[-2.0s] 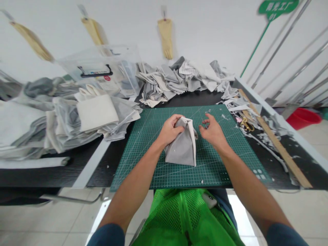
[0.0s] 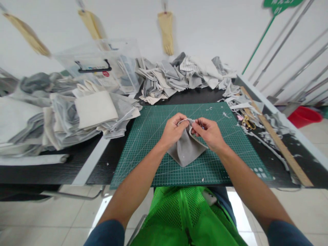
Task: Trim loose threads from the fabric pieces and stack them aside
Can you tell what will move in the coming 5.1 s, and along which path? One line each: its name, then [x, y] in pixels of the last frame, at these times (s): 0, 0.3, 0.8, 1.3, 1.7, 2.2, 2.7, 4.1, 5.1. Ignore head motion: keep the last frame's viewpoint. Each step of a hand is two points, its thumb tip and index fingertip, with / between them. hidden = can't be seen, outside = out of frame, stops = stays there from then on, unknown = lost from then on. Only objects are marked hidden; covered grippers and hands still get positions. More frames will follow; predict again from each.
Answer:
right hand: [191, 124]/[193, 129] [192, 125]/[193, 125] [193, 128]/[191, 120] [192, 131]/[190, 124] stops

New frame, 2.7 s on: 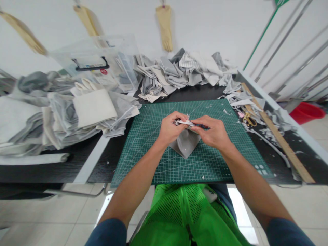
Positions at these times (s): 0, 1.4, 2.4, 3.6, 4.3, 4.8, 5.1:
small dark thread snips: [198, 126] [198, 126] [199, 126] [208, 123] [204, 125] [208, 119] [202, 122]
left hand: [189, 124]/[185, 123] [189, 123]/[186, 124] [189, 123]/[184, 123] [190, 123]/[184, 123] [192, 122]/[189, 123] [188, 117]/[186, 120] [188, 117]/[186, 120]
right hand: [191, 128]/[189, 124] [192, 128]/[190, 125] [192, 129]/[190, 124] [196, 119]/[196, 123] [190, 123]/[192, 124] [199, 116]/[199, 123] [192, 123]/[195, 117]

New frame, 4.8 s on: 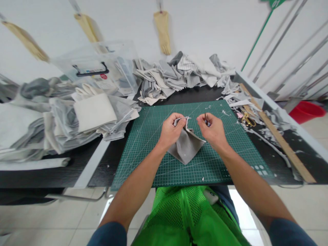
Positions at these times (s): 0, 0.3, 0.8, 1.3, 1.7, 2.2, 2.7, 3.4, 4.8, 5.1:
grey fabric piece with white edging: [186, 144] [186, 144] [186, 145] [186, 148] [185, 147] [186, 148] [187, 152] [187, 152] [188, 150] [187, 150]
small dark thread snips: [207, 121] [200, 124] [204, 125] [206, 125] [196, 123] [197, 125] [197, 126] [197, 126] [205, 121] [208, 120]
left hand: [186, 119]/[185, 122] [186, 119]/[184, 122] [190, 123]/[186, 125] [191, 125]/[193, 126] [186, 120]/[187, 121] [188, 122]/[187, 124] [188, 124]/[188, 126] [190, 123]/[188, 126] [192, 122]/[192, 126] [190, 121]/[190, 125]
right hand: [197, 118]/[198, 124] [191, 125]/[193, 119] [194, 121]/[194, 126] [196, 122]/[197, 127] [192, 124]/[191, 119] [190, 126]/[188, 119] [190, 126]/[187, 121] [190, 126]/[186, 124] [196, 116]/[198, 125] [197, 117]/[201, 117]

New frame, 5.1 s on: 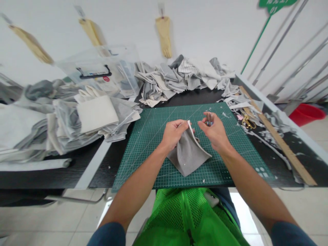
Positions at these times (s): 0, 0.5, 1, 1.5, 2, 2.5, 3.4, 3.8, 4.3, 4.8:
small dark thread snips: [209, 122] [203, 125] [206, 124] [202, 126] [205, 125] [202, 126] [196, 127] stops
right hand: [198, 119]/[202, 119] [191, 124]/[193, 126] [196, 124]/[195, 122] [194, 124]/[196, 129] [194, 123]/[201, 125] [193, 123]/[194, 129] [190, 130]/[189, 122] [190, 130]/[188, 122] stops

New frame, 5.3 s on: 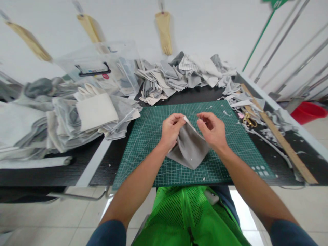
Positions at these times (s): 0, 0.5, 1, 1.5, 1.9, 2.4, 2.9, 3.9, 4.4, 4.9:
grey fabric piece with white edging: [190, 146] [186, 141] [187, 140] [187, 142] [187, 142] [187, 142] [189, 138] [191, 140] stops
small dark thread snips: [206, 122] [201, 126] [207, 120] [202, 126] [206, 123] [199, 133] [202, 124] [207, 123] [208, 122] [210, 121]
left hand: [186, 118]/[184, 119] [175, 112]/[174, 117] [174, 115]/[172, 117] [177, 114]/[177, 116] [175, 125]/[177, 120] [172, 136]/[170, 136] [182, 119]/[178, 118] [187, 118]/[188, 124] [189, 125]/[187, 123] [186, 119]/[186, 123]
right hand: [197, 122]/[196, 117] [190, 128]/[191, 126] [198, 118]/[197, 123] [192, 127]/[195, 129] [197, 120]/[200, 126] [195, 137]/[198, 136] [196, 124]/[195, 123] [196, 118]/[195, 124] [199, 116]/[198, 121] [204, 113]/[200, 121]

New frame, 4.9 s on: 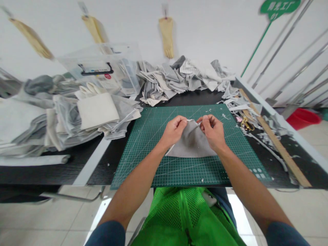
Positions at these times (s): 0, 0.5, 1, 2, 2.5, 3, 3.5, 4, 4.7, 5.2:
small dark thread snips: [210, 124] [209, 125] [206, 121] [193, 123] [193, 124] [193, 124] [194, 124] [200, 123] [199, 123] [196, 125]
left hand: [187, 121]/[187, 125] [195, 131]/[197, 122] [191, 127]/[188, 126] [186, 123]/[187, 121] stops
right hand: [205, 116]/[200, 123] [200, 118]/[198, 123] [200, 120]/[199, 116] [194, 127]/[190, 117] [193, 127]/[188, 119] [193, 127]/[188, 121] [193, 126]/[188, 122] [198, 122]/[192, 119] [197, 124]/[193, 118] [195, 126]/[190, 119]

